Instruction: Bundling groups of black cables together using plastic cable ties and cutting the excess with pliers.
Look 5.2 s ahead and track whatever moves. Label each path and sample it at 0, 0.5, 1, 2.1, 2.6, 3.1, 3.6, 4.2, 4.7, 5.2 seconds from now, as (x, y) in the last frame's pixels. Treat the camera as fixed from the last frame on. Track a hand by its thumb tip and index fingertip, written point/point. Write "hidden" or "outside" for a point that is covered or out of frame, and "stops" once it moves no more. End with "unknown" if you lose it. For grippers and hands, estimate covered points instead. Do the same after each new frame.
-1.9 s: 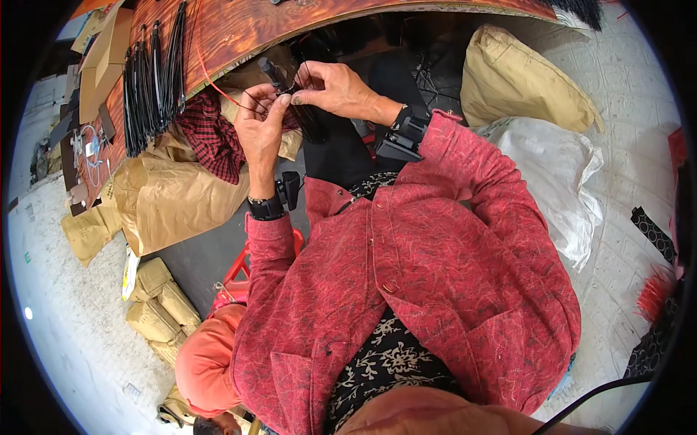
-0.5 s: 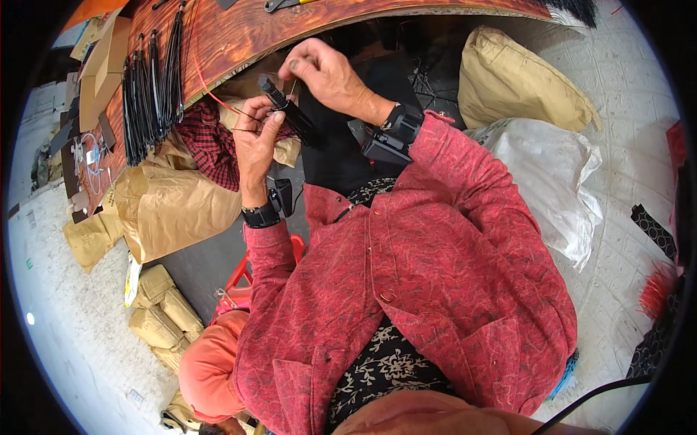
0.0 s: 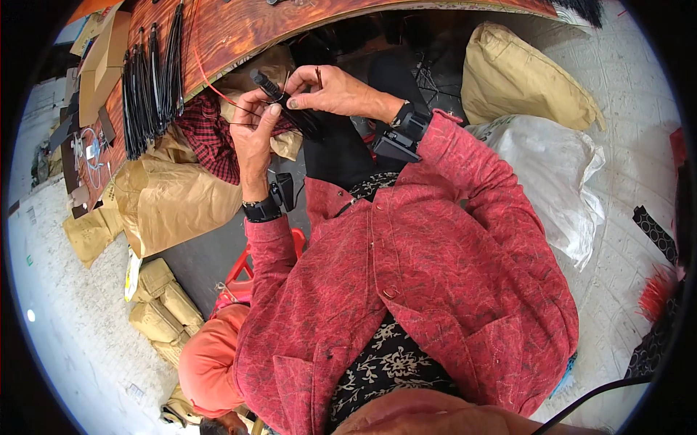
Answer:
black umbrella frame with thin ribs: (283, 102) (278, 104) (279, 106) (278, 114) (276, 113) (281, 111) (278, 111) (279, 115) (277, 114) (274, 113)
right hand: (289, 103)/(286, 93) (286, 110)/(291, 101) (288, 108)/(290, 98) (406, 385)/(384, 425) (382, 370)/(350, 419) (389, 381)/outside (382, 370)/outside (358, 372)/outside (356, 392)/outside outside

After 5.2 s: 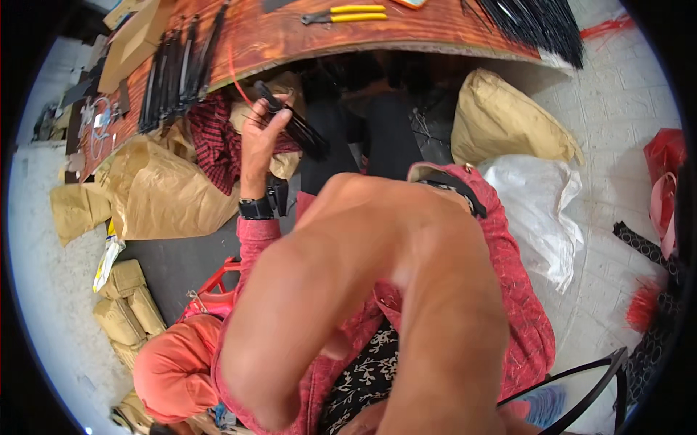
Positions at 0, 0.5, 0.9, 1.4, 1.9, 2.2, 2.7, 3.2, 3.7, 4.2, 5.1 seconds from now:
black umbrella frame with thin ribs: (291, 120) (289, 137) (286, 128) (292, 131) (291, 125) (291, 126) (291, 124) (287, 126) (290, 127) (291, 123) (287, 129)

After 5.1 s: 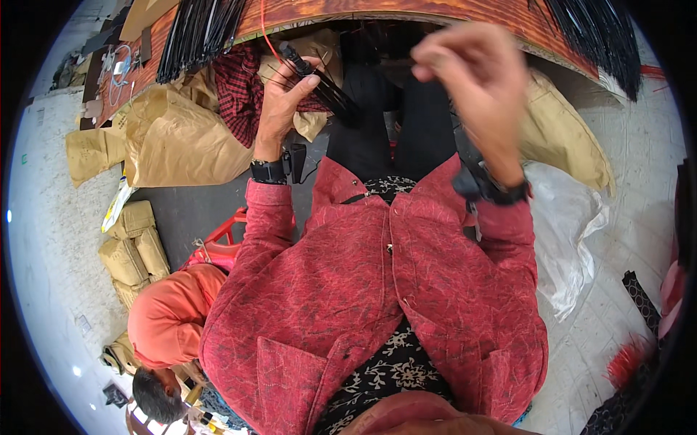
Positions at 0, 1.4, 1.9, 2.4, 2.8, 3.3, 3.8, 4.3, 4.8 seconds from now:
black umbrella frame with thin ribs: (319, 83) (309, 91) (310, 92) (311, 97) (309, 95) (307, 94) (310, 91) (308, 93) (312, 96)
left hand: (317, 79)/(316, 63) (293, 82)/(295, 64) (296, 87)/(299, 69) (296, 92)/(300, 75) (287, 91)/(297, 74) (287, 87)/(291, 74) (292, 84)/(292, 78) (292, 88)/(295, 73) (302, 96)/(297, 77)
right hand: (430, 55)/(442, 39) (315, 97)/(317, 85) (317, 96)/(320, 87) (319, 98)/(315, 93) (318, 94)/(320, 92) (315, 98)/(319, 90) stops

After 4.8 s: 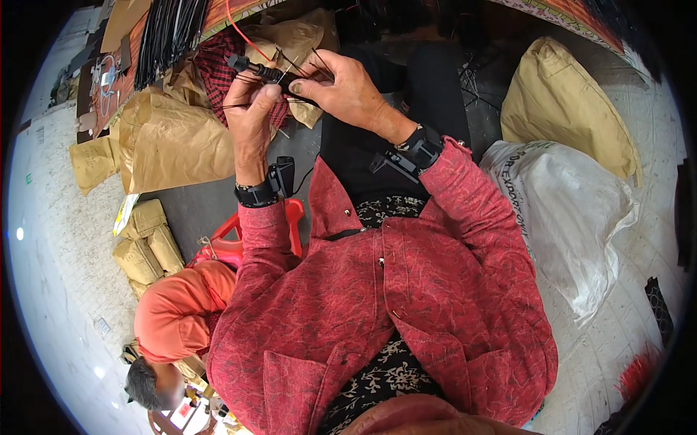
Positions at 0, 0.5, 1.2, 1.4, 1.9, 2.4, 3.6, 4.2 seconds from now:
black umbrella frame with thin ribs: (286, 84) (284, 85) (287, 82) (289, 86) (287, 86) (296, 84) (318, 78) (322, 78)
left hand: (273, 85)/(266, 66) (277, 90)/(266, 67) (281, 88)/(272, 63) (281, 93)/(274, 67) (280, 93)/(274, 69) (290, 90)/(288, 68) (300, 83)/(307, 62) (309, 90)/(315, 61)
right hand: (293, 87)/(300, 77) (296, 86)/(299, 79) (294, 83)/(300, 76) (296, 90)/(305, 82) (293, 91)/(302, 82) (308, 86)/(317, 82) (328, 87)/(324, 74) (333, 87)/(327, 75)

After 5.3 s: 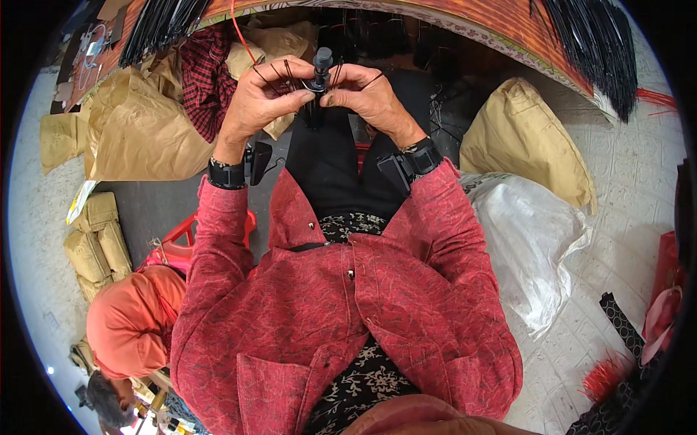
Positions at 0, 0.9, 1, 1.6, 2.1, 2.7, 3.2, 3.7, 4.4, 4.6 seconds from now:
left hand: (308, 97)/(313, 72) (305, 91)/(313, 71) (307, 91)/(314, 71) (310, 91)/(314, 76) (303, 93)/(306, 76) (307, 83)/(308, 67) (306, 77)/(303, 52) (309, 75)/(308, 59) (294, 92)/(293, 43) (287, 85)/(298, 46)

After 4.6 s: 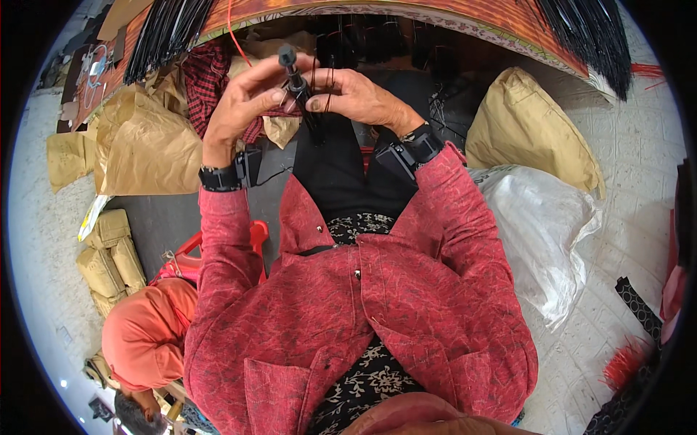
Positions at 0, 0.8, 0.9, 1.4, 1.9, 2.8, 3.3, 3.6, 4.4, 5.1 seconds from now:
black umbrella frame with thin ribs: (302, 94) (284, 93) (284, 93) (291, 91) (291, 92) (296, 89) (297, 89) (298, 87) (305, 99) (331, 122)
left hand: (284, 90)/(292, 52) (273, 97)/(280, 75) (275, 97)/(280, 75) (283, 93)/(285, 69) (287, 96)/(290, 71) (297, 90)/(289, 65) (302, 90)/(291, 64) (303, 89)/(291, 64) (309, 106)/(301, 85) (336, 145)/(362, 121)
right hand: (309, 105)/(295, 93) (329, 65)/(308, 66) (315, 76)/(302, 69) (302, 95)/(304, 88) (302, 101)/(306, 94) (304, 95)/(313, 87) (310, 91)/(321, 87) (308, 89)/(320, 86) (319, 98)/(297, 96) (332, 136)/(317, 127)

